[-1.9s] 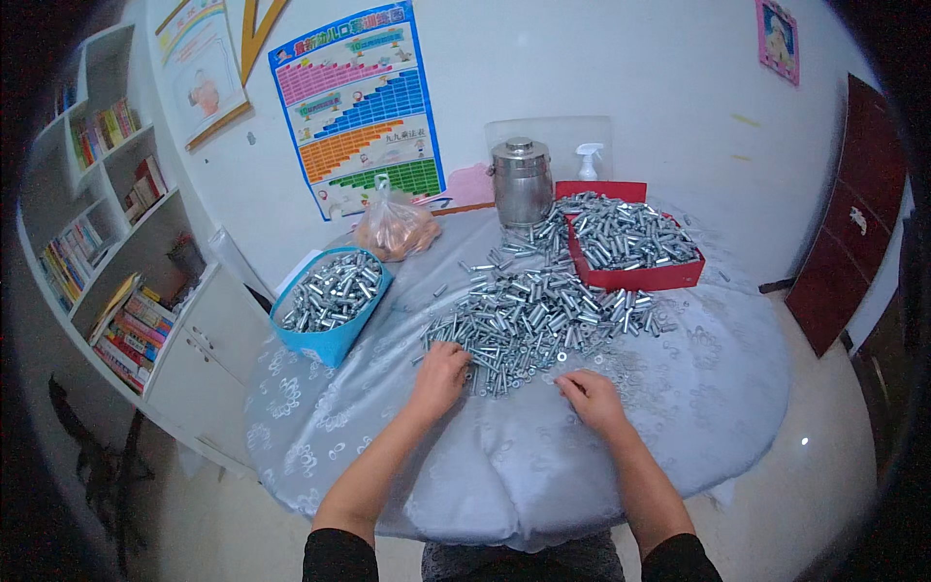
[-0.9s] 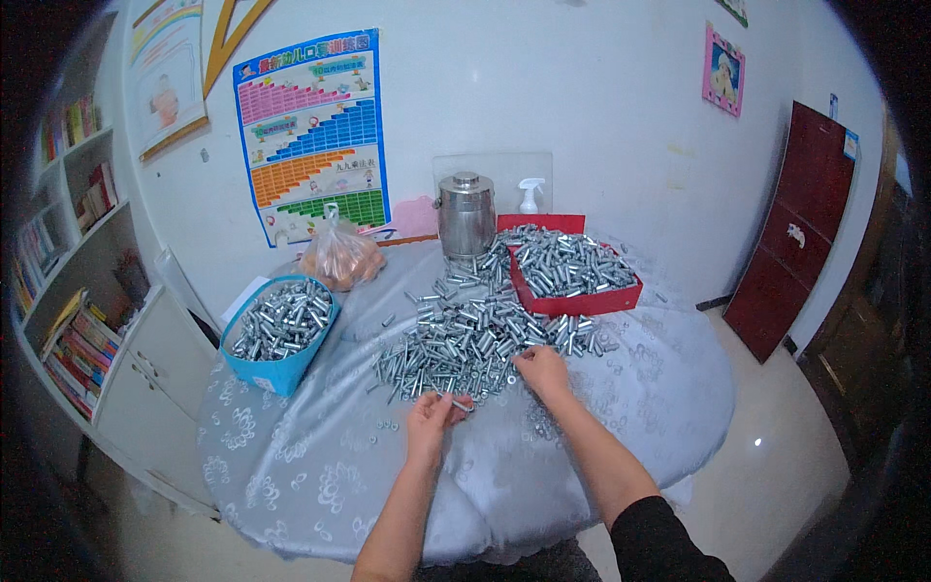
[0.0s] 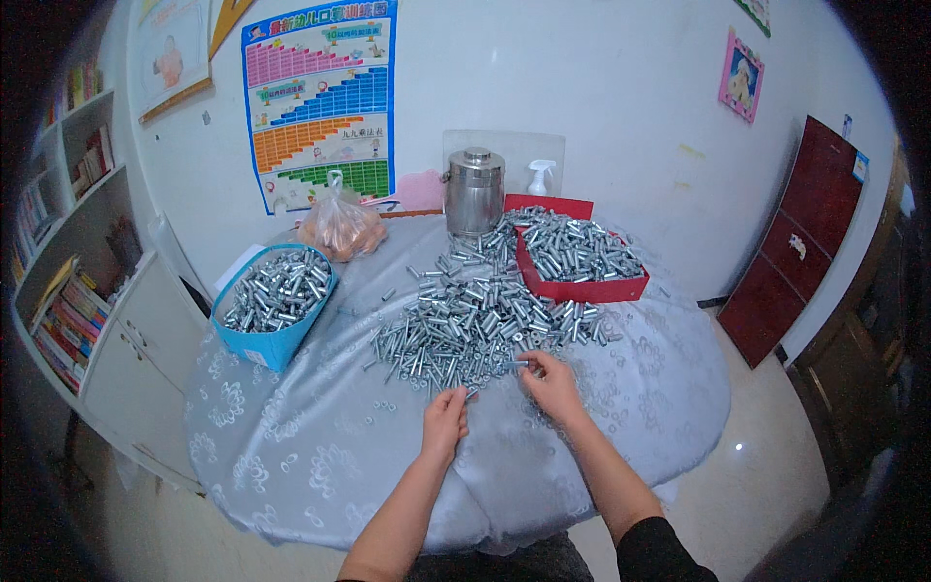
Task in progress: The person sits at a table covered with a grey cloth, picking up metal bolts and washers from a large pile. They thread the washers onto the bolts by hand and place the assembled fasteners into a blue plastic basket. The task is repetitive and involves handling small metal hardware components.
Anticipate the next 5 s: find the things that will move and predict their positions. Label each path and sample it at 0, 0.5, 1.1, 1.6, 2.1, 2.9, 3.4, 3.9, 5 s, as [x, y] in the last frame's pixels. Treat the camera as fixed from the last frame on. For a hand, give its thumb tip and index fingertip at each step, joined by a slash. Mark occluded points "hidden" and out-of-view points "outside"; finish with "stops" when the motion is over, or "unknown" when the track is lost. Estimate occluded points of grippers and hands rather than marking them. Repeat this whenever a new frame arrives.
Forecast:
silver bolt: [468, 396] [475, 399] [483, 410] [479, 407] [479, 407] [478, 411] [484, 395] [492, 396] [507, 400]
silver metal sleeve: [522, 364] [500, 390] [495, 409] [479, 407] [479, 407] [480, 410] [484, 395] [492, 396] [506, 401]
flat metal washer: hidden hidden hidden hidden [530, 380] [487, 405] [491, 391] [500, 394] [512, 397]
left hand: [462, 389]/[470, 399] [469, 393]/[475, 406] [482, 397]/[488, 401] [472, 394]/[481, 401] [472, 395]/[480, 401] [474, 396]/[485, 401] [473, 397]/[477, 400] [481, 397]/[484, 401] [492, 401]/[497, 406]
right hand: [524, 372]/[524, 359] [510, 395]/[506, 386] [490, 419]/[485, 404] [536, 381]/[541, 372] [532, 386]/[535, 379] [495, 408]/[489, 399] [536, 394]/[535, 388] [535, 405]/[538, 397] [527, 401]/[527, 389]

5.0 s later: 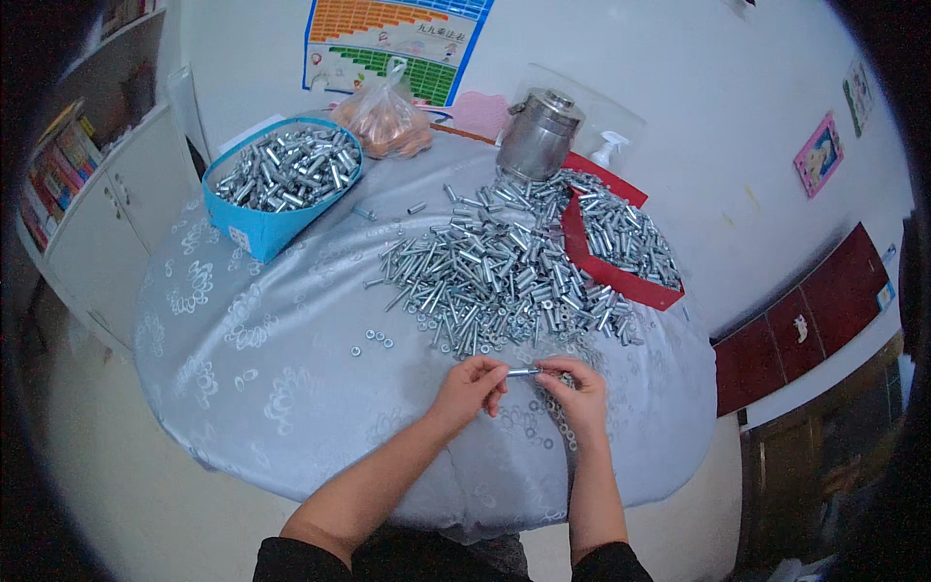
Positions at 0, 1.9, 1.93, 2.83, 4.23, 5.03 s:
silver bolt: [519, 372] [510, 363] [509, 363] [499, 358] [306, 175] hidden
silver metal sleeve: [518, 372] [506, 364] [506, 364] [496, 359] [306, 175] hidden
flat metal washer: [527, 371] [519, 362] [518, 362] [507, 359] hidden hidden
small spring washer: [535, 371] [522, 361] [521, 362] [510, 358] hidden hidden
left hand: [503, 368]/[506, 376] [489, 360]/[492, 369] [489, 361]/[492, 369] [483, 355]/[484, 364] [320, 183]/[315, 171] [429, 301]/[422, 301]
right hand: [541, 380]/[545, 367] [535, 371]/[535, 356] [533, 371]/[534, 356] [538, 364]/[517, 367] [546, 359]/[532, 355] [537, 360]/[534, 349]

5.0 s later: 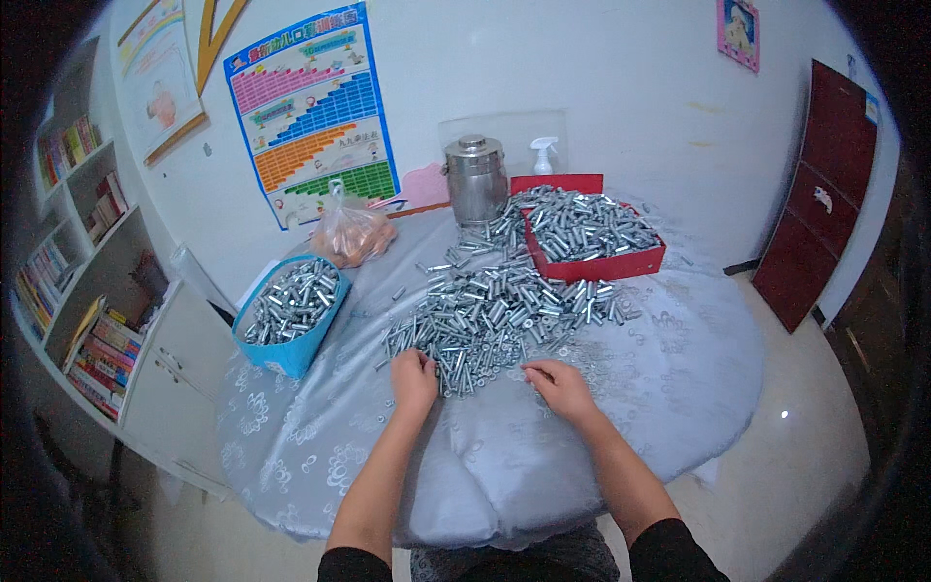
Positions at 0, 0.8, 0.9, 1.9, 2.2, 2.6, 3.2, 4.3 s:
silver bolt: [426, 361] [457, 391] [460, 391] [497, 394] [484, 393] [488, 392] [495, 395] [500, 383]
silver metal sleeve: hidden [535, 308] [540, 309] [504, 390] [484, 393] [488, 392] [494, 397] [499, 384]
flat metal washer: hidden hidden hidden hidden hidden [523, 374] [505, 387] [507, 378]
left hand: [430, 363]/[424, 365] [476, 381]/[473, 383] [478, 381]/[475, 384] [489, 388]/[499, 391] [472, 384]/[481, 392] [475, 385]/[483, 396] [483, 390]/[490, 398] [487, 394]/[491, 390]
right hand: [531, 375]/[527, 367] [533, 314]/[543, 308] [539, 317]/[544, 308] [502, 399]/[503, 387] [547, 357]/[545, 353] [527, 379]/[533, 371] [511, 389]/[511, 384] [540, 392]/[545, 383]

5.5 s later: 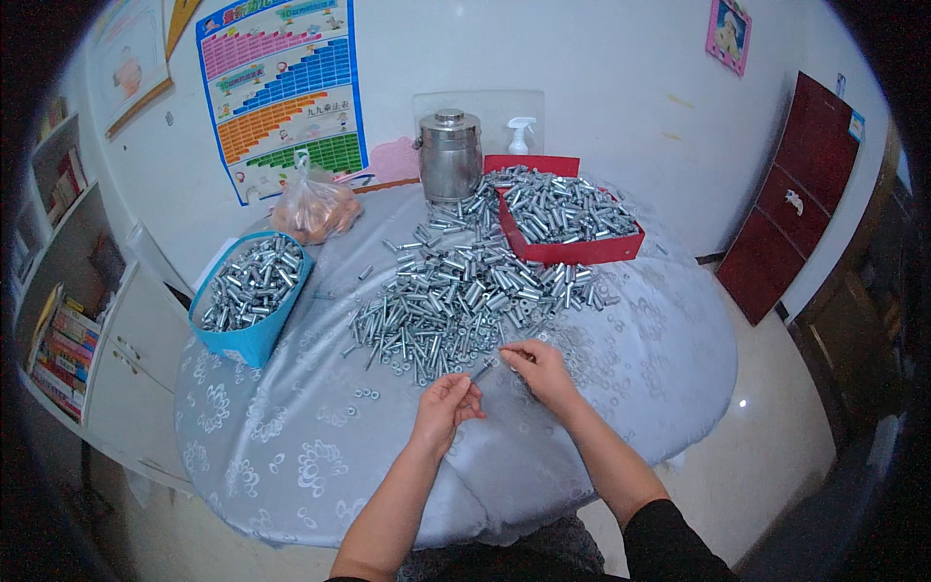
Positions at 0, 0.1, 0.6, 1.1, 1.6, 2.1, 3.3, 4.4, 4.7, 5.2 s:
small hex nut: hidden hidden [495, 350] [497, 361] [505, 373] [489, 363] hidden hidden hidden hidden
silver bolt: hidden hidden hidden hidden hidden hidden hidden [420, 379] [442, 378] [471, 369]
silver metal sleeve: hidden hidden hidden hidden hidden hidden hidden [569, 315] [573, 295] [521, 338]
left hand: [465, 380]/[471, 378] [460, 378]/[466, 376] [458, 376]/[463, 374] [463, 379]/[471, 384] [470, 383]/[477, 389] [457, 378]/[463, 382] [292, 304]/[287, 298] [435, 367]/[434, 373] [453, 369]/[451, 370] [464, 371]/[466, 374]
right hand: [507, 356]/[503, 353] [504, 355]/[502, 347] [500, 355]/[503, 344] [500, 367]/[500, 357] [503, 367]/[507, 377] [508, 356]/[493, 363] [522, 345]/[509, 355] [563, 321]/[567, 313] [568, 301]/[575, 295] [525, 345]/[523, 335]

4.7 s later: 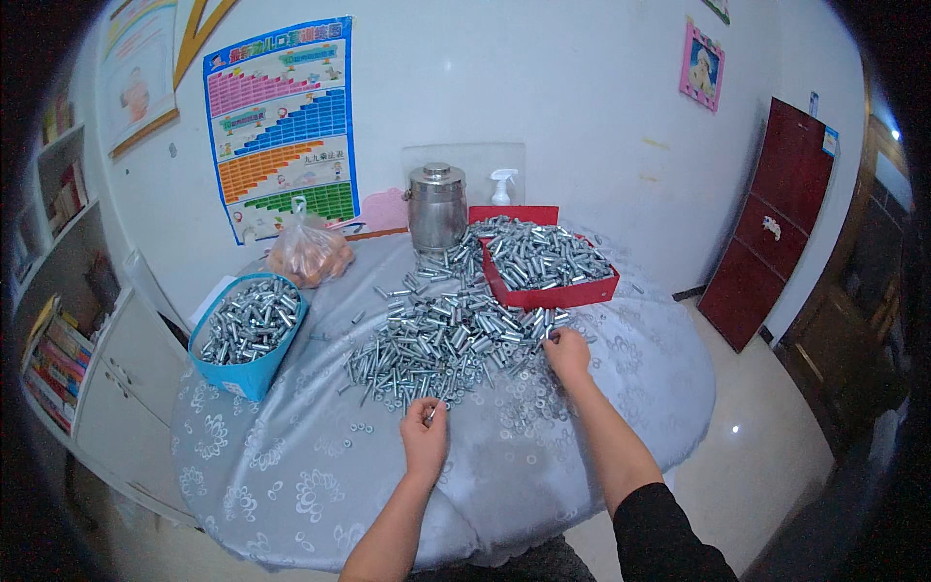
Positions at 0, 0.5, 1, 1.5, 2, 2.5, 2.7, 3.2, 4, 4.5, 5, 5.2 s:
silver bolt: [432, 413] [459, 405] [467, 412] [468, 420] [458, 412] [458, 414] [461, 414] [464, 418] [466, 406] [473, 409] [472, 413] [468, 415]
silver metal sleeve: [553, 336] [504, 376] [488, 405] [478, 416] [455, 412] [457, 414] [458, 414] [464, 418] [464, 406] [472, 410] stops
flat metal washer: hidden hidden hidden hidden hidden [497, 402] [485, 404] [474, 411] [471, 403] [479, 407] stops
small spring washer: hidden hidden hidden hidden hidden hidden hidden hidden [502, 405] [496, 399] [481, 406] [475, 408]
left hand: [442, 405]/[440, 406] [452, 406]/[454, 409] [458, 411]/[463, 418] [463, 412]/[467, 415] [445, 407]/[458, 413] [445, 407]/[458, 413] [445, 407]/[458, 413] [451, 411]/[465, 417] [453, 412]/[459, 411] [460, 415]/[465, 416] [459, 416]/[463, 423] [457, 415]/[460, 423]
right hand: [548, 342]/[555, 337] [507, 382]/[506, 373] [496, 413]/[490, 401] [482, 425]/[478, 412] [504, 395]/[508, 383] [500, 405]/[504, 397] [491, 406]/[493, 401] [484, 413]/[480, 403] [509, 409]/[510, 402] [498, 402]/[500, 401] [486, 409]/[486, 404] [486, 410]/[483, 402]

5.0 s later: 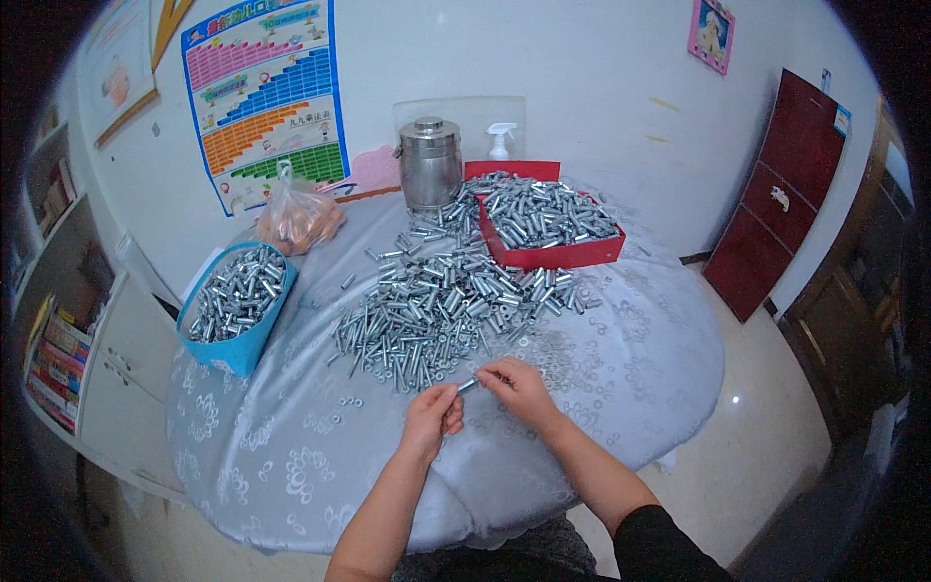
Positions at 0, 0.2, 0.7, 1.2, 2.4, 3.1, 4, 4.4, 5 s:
silver bolt: [467, 384] [462, 386] [459, 378] [463, 381] [456, 380] [382, 352] hidden hidden hidden
silver metal sleeve: [467, 384] [462, 386] [458, 378] [461, 381] [455, 380] [382, 352] hidden hidden hidden
flat metal washer: [474, 381] [473, 379] [468, 374] [470, 377] [463, 377] [387, 347] hidden hidden hidden
small hex nut: hidden hidden [552, 349] [543, 342] [471, 374] [390, 345] hidden hidden hidden
left hand: [453, 388]/[457, 395] [451, 386]/[454, 395] [444, 384]/[450, 389] [448, 385]/[453, 392] [443, 380]/[450, 390] [370, 357]/[379, 360] [399, 380]/[384, 385] [393, 371]/[386, 374] [399, 371]/[401, 375]
right hand: [482, 380]/[482, 374] [482, 381]/[479, 372] [557, 357]/[560, 348] [541, 355]/[543, 343] [490, 375]/[478, 377] [496, 368]/[488, 377] [495, 374]/[493, 372] [497, 371]/[495, 369] [480, 322]/[483, 315]

